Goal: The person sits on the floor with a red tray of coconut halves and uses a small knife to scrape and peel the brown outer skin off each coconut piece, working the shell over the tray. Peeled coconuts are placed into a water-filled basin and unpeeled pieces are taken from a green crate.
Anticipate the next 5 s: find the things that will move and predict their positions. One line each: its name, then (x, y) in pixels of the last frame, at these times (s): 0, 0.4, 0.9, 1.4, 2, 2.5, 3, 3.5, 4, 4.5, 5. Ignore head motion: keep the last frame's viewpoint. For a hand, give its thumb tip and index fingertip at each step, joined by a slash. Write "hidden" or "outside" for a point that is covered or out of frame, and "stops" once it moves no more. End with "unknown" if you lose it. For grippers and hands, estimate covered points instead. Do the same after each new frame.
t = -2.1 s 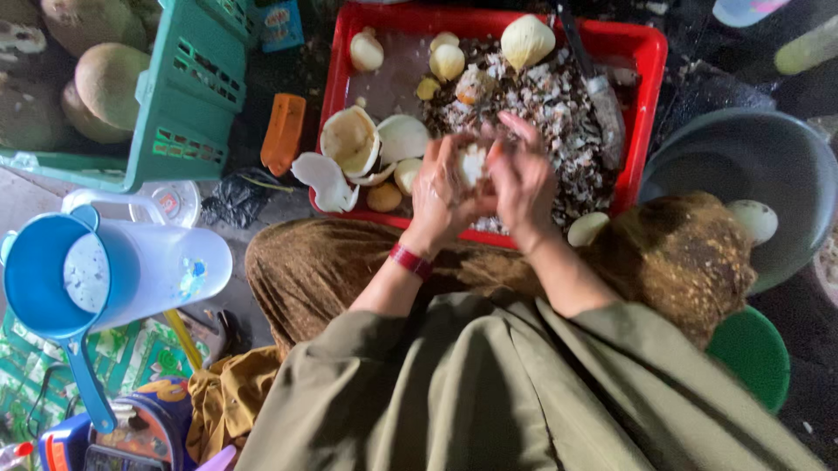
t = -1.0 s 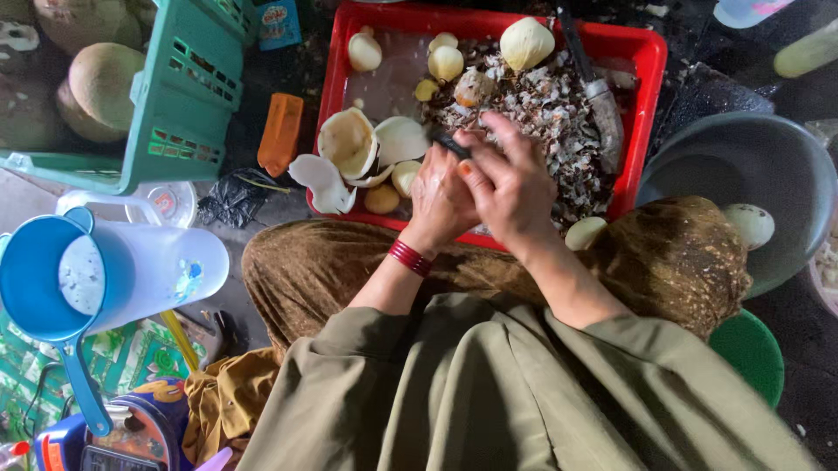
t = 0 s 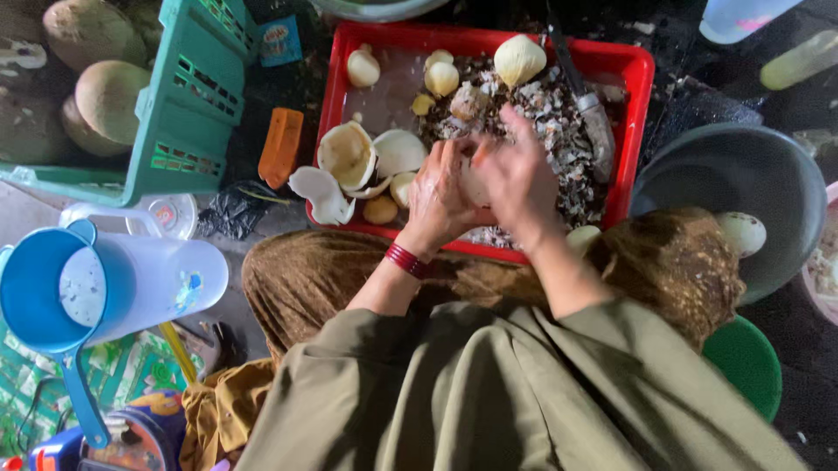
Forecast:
small black-handled peeler: (482, 131) (475, 137) (455, 158) hidden hidden (481, 119) (471, 159) (520, 121) (450, 174) (479, 140) (463, 153)
left hand: (501, 213)/(471, 147) (499, 211)/(474, 146) (493, 187)/(462, 134) (494, 211)/(468, 147) (494, 210)/(483, 137) (501, 222)/(477, 151) (499, 200)/(467, 154) (501, 220)/(466, 134) (498, 197)/(485, 153) (494, 218)/(475, 150) (497, 200)/(468, 148)
right hand: (486, 149)/(483, 141) (485, 167)/(479, 156) (479, 155)/(481, 144) (474, 138)/(465, 131) (514, 158)/(502, 149) (479, 136)/(470, 131) (480, 157)/(484, 144) (517, 161)/(508, 148) (482, 180)/(487, 158) (490, 161)/(491, 139) (487, 146)/(495, 153)

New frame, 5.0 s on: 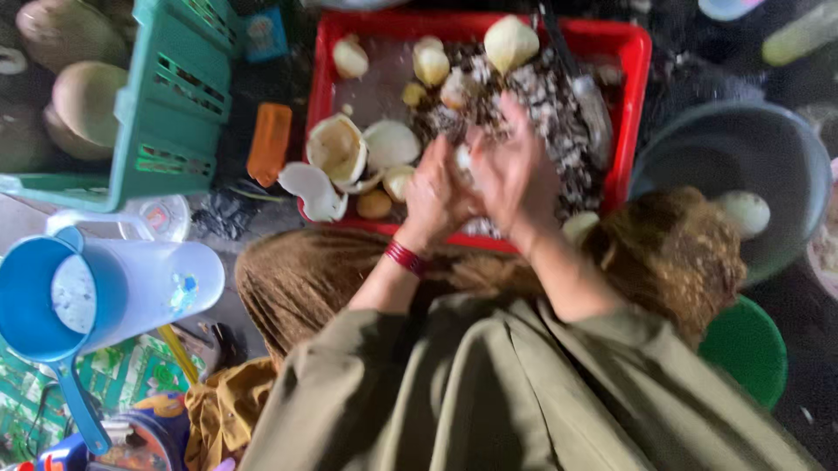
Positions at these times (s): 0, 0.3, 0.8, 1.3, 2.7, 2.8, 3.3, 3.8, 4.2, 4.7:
small black-handled peeler: (456, 146) (443, 156) hidden hidden (458, 145) (478, 104) (474, 106) (470, 108) (468, 106) (461, 120)
left hand: (493, 192)/(461, 140) (492, 189)/(464, 158) (489, 194)/(468, 130) (490, 204)/(464, 148) (491, 193)/(459, 150) (491, 202)/(463, 139) stops
right hand: (480, 137)/(489, 144) (459, 161)/(461, 139) (487, 163)/(485, 159) (479, 145)/(499, 113) (474, 151)/(475, 131) (478, 130)/(465, 134) (497, 130)/(482, 122) (472, 125)/(462, 135) (483, 136)/(475, 132) (461, 155)/(464, 139)

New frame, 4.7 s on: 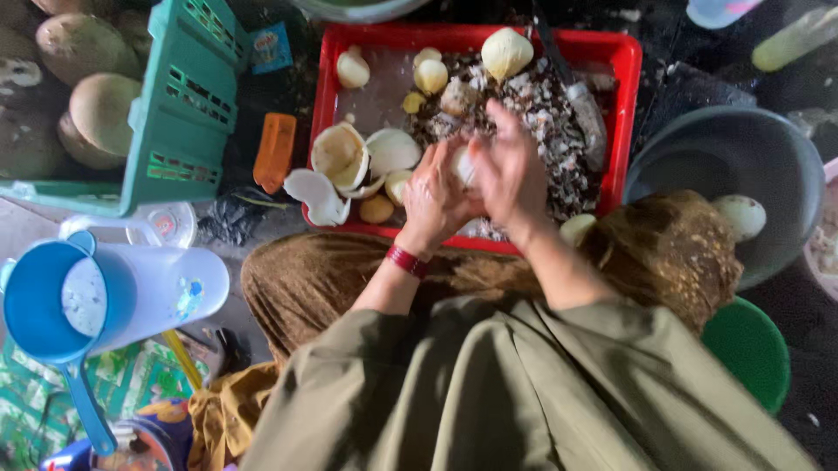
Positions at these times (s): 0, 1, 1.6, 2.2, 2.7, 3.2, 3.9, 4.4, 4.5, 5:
small black-handled peeler: (461, 126) (449, 154) (505, 112) hidden hidden hidden hidden (511, 106) (486, 115) (499, 127)
left hand: (497, 201)/(466, 140) (488, 177)/(462, 126) (496, 195)/(448, 120) (490, 194)/(464, 131) (481, 185)/(471, 121) (488, 194)/(462, 135) (490, 190)/(462, 137) (497, 201)/(449, 127) (497, 189)/(456, 126) (492, 210)/(465, 135)
right hand: (462, 159)/(463, 144) (484, 136)/(472, 133) (507, 123)/(489, 124) (488, 132)/(481, 133) (494, 132)/(490, 127) (473, 127)/(459, 149) (469, 146)/(463, 136) (510, 124)/(493, 126) (495, 131)/(482, 132) (509, 136)/(498, 131)

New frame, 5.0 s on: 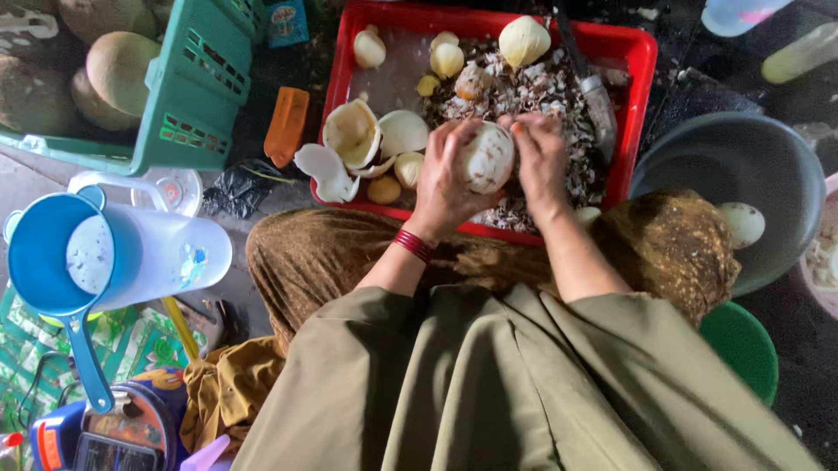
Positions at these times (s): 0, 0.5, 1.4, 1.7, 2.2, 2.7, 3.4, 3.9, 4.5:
white, mostly peeled coconut: (482, 157) (423, 98) outside outside outside outside outside outside hidden
small black-handled peeler: (508, 118) (502, 144) hidden hidden (500, 131) stops
left hand: (497, 198)/(476, 120) (371, 103)/(420, 81) (431, 4)/outside outside outside outside outside (413, 11)/outside outside
right hand: (517, 126)/(507, 121) (490, 152)/(497, 138) outside (444, 10)/outside (344, 235)/(304, 179) outside outside/(438, 1) outside outside

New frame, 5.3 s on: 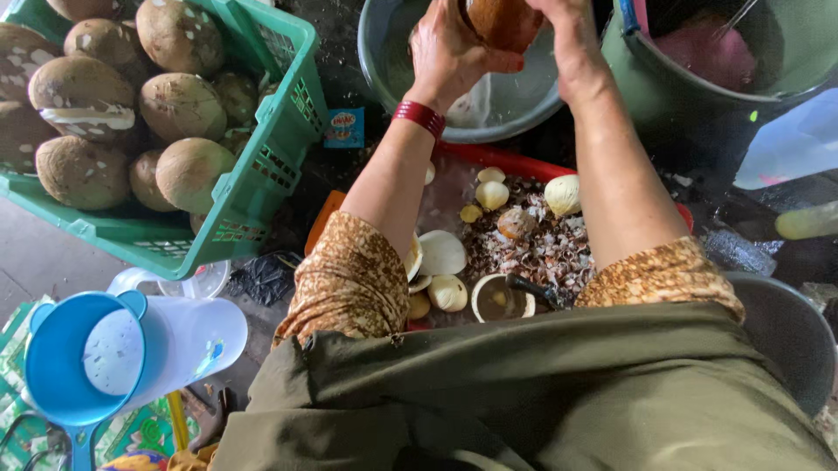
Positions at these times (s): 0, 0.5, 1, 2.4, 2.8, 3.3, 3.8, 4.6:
brown-skinned coconut: (503, 17) hidden hidden (516, 316) stops
small black-handled peeler: (537, 290) (537, 290) (552, 278) (555, 290) (568, 307) (584, 329) (584, 329) hidden
large knife with wrapped blade: (621, 235) (621, 235) (621, 235) (621, 235) (611, 206) (561, 269) (526, 289) (526, 289)
long knife with dark blade: hidden hidden hidden hidden hidden hidden (632, 205) (548, 259)
right hand: (545, 6)/outside (633, 160)/(627, 129) (549, 278)/(545, 259) (547, 252)/(552, 251) (606, 186)/(615, 161) (577, 174)/(576, 162) (651, 223)/(655, 213) (561, 268)/(601, 210)

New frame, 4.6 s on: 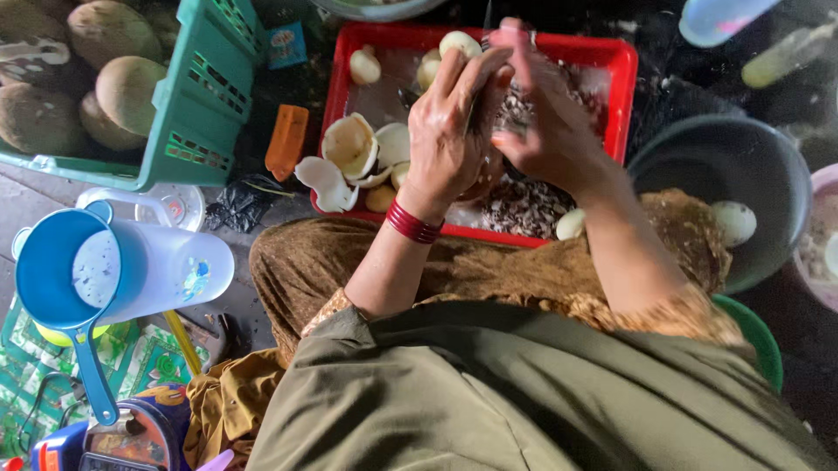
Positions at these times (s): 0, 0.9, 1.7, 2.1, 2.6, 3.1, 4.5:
long knife with dark blade: (491, 105) (536, 133) (487, 183) (481, 127) (477, 134) (523, 69) (583, 121)
left hand: (495, 80)/(499, 57) (490, 197)/(448, 123) (489, 185)/(455, 115) (489, 197)/(457, 123) (484, 202)/(452, 128) (476, 192)/(470, 130) (496, 195)/(455, 134)
right hand: (510, 121)/(528, 34) (537, 137)/(550, 133) (475, 192)/(494, 120) (488, 136)/(496, 118) (477, 148)/(494, 116) (519, 76)/(537, 59) (481, 151)/(475, 139)

